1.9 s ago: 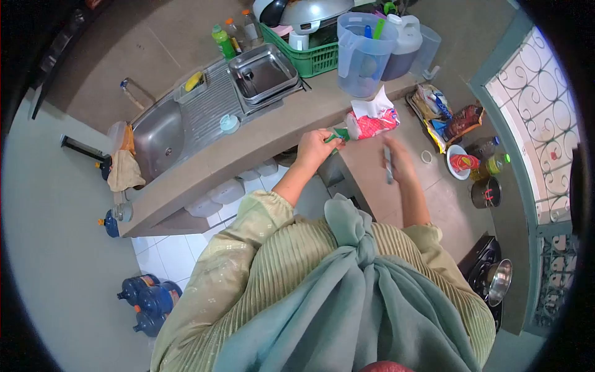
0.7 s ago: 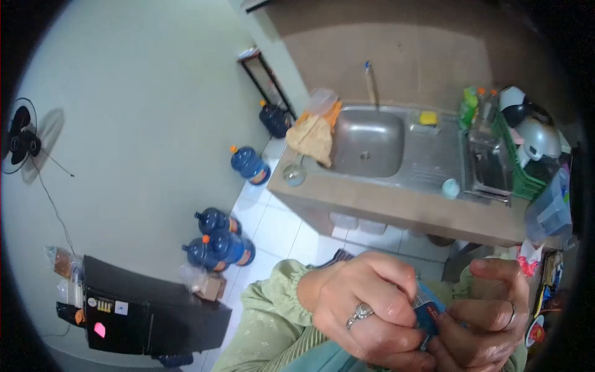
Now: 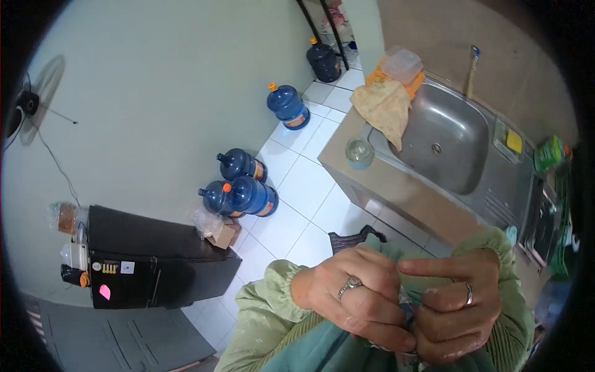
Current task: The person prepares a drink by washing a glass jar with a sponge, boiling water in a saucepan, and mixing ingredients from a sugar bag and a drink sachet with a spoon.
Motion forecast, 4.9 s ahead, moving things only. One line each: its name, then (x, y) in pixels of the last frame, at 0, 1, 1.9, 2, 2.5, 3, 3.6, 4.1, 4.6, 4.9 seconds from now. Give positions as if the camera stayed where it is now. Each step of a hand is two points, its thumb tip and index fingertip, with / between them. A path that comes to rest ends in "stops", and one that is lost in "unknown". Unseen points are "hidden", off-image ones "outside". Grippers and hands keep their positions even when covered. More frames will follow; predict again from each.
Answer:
green and blue drink sachet: (407, 312) (324, 95) (337, 126) (338, 125) (340, 126) (342, 123) (346, 128) stops
left hand: (390, 336)/(404, 335) (332, 96)/(326, 92) (325, 117)/(323, 115) (329, 118)/(323, 114) (333, 132)/(327, 115) (337, 119)/(332, 111) (342, 121)/(338, 117) (347, 124)/(337, 118) stops
right hand: (409, 334)/(426, 327) (331, 78)/(335, 84) (350, 119)/(353, 118) (352, 123)/(354, 123) (357, 131)/(361, 129) (362, 133)/(365, 130) (366, 141)/(366, 136) stops

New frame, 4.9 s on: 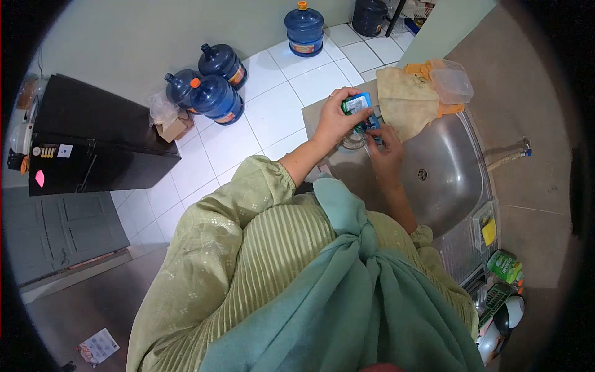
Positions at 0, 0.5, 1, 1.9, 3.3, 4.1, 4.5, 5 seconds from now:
green and blue drink sachet: (361, 112) (362, 116) (363, 114) (363, 121) (354, 119) (359, 124) (360, 128) (365, 127)
left hand: (368, 111)/(361, 98) (360, 109)/(366, 104) (363, 116)/(369, 104) (354, 129)/(368, 98) (355, 120)/(354, 113) (355, 129)/(352, 119) (353, 131)/(358, 123) (354, 126)/(359, 117)

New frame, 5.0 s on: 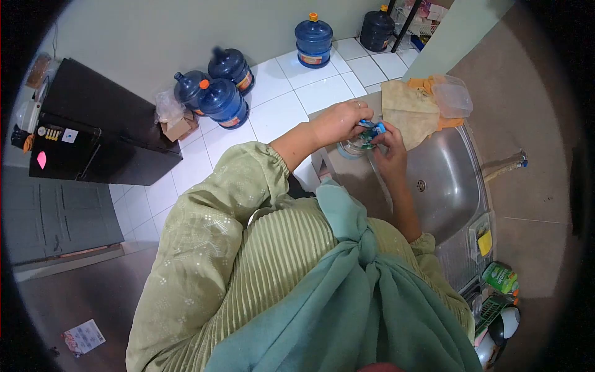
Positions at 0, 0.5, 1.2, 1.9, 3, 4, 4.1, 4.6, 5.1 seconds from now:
green and blue drink sachet: (370, 131) (362, 131) (363, 132) (374, 130) (353, 130) (377, 128) (378, 129) (427, 249) (403, 290)
left hand: (360, 130)/(365, 121) (355, 132)/(354, 127) (352, 136)/(354, 125) (360, 128)/(369, 119) (348, 132)/(351, 127) (375, 130)/(381, 119) (370, 129)/(377, 120) (284, 74)/(293, 69) (397, 186)/(402, 160)
right hand: (374, 147)/(377, 141) (373, 144)/(374, 140) (374, 147)/(375, 142) (377, 149)/(377, 146) (374, 142)/(374, 131) (374, 144)/(376, 142) (376, 144)/(378, 143) (426, 271)/(422, 267) (436, 345)/(433, 345)

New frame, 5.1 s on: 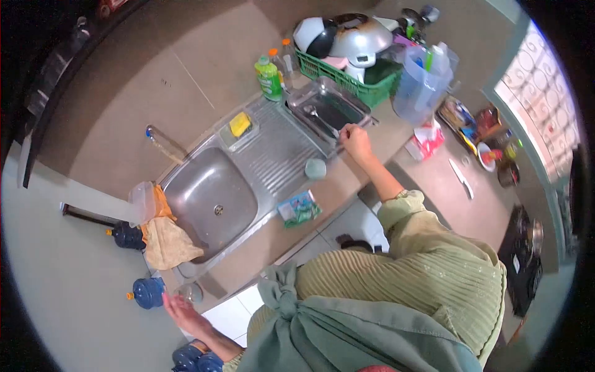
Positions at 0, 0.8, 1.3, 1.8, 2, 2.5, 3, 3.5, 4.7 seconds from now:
metal spoon: (324, 122) (283, 224) outside outside outside outside outside outside hidden
left hand: (172, 302)/(164, 294) (324, 365)/(320, 361) outside outside outside outside outside outside outside
right hand: (341, 135)/(344, 136) (277, 224)/(279, 229) outside outside outside outside outside outside outside

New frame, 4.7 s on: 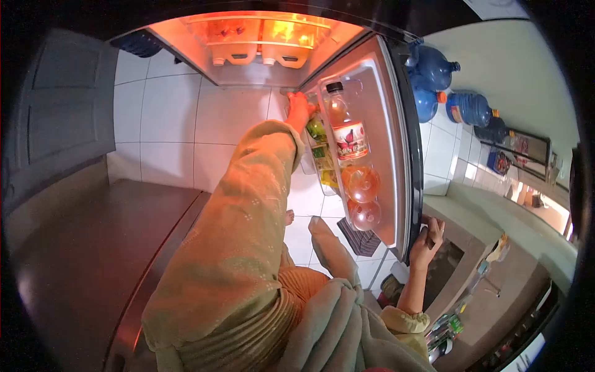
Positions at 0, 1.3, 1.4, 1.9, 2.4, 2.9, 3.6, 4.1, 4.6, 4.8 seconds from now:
metal spoon: hidden hidden hidden (438, 360) (468, 351) (476, 351) (487, 320) (488, 308) stops
black lower fridge door: (372, 149) (371, 146) (373, 148) (357, 177) stops
yellow and green sugar bag: hidden (266, 150) (266, 193) (427, 351) (461, 335) (474, 313) (485, 302) (487, 298) (483, 289) (482, 286)
left hand: (315, 101)/(307, 93) (233, 154)/(237, 141) (224, 203)/(229, 181) (430, 340)/(429, 332) (462, 319)/(456, 327) (488, 304)/(481, 305) (494, 299)/(495, 290) (496, 301)/(499, 284) (492, 291)/(492, 275) (493, 287)/(492, 272)
right hand: (427, 231)/(424, 218) (438, 234)/(444, 217) (443, 258)/(453, 247) (434, 360)/(440, 355) (467, 349)/(474, 345) (478, 352)/(478, 347) (488, 322)/(488, 320) (487, 308)/(487, 306) stops

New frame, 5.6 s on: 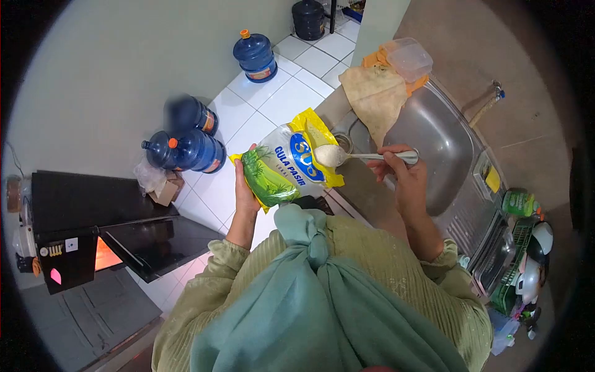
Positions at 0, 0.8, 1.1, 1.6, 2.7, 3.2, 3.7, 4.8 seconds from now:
metal spoon: (366, 156) (364, 139) (363, 139) (365, 139) (357, 147) (353, 152) (351, 156) (389, 138)
yellow and green sugar bag: (286, 163) (294, 154) (291, 153) (288, 160) (264, 157) (278, 161) (293, 163) (287, 160)
left hand: (235, 159)/(256, 148) (246, 150)/(267, 143) (240, 147)/(261, 141) (237, 152)/(257, 146) (224, 162)/(240, 153) (227, 156)/(250, 145) (239, 155)/(257, 152) (245, 160)/(269, 154)
right hand: (389, 152)/(382, 151) (386, 134)/(379, 134) (382, 134)/(375, 134) (388, 134)/(381, 134) (365, 153)/(364, 151) (371, 149)/(363, 148) (357, 151)/(352, 152) (414, 135)/(407, 134)

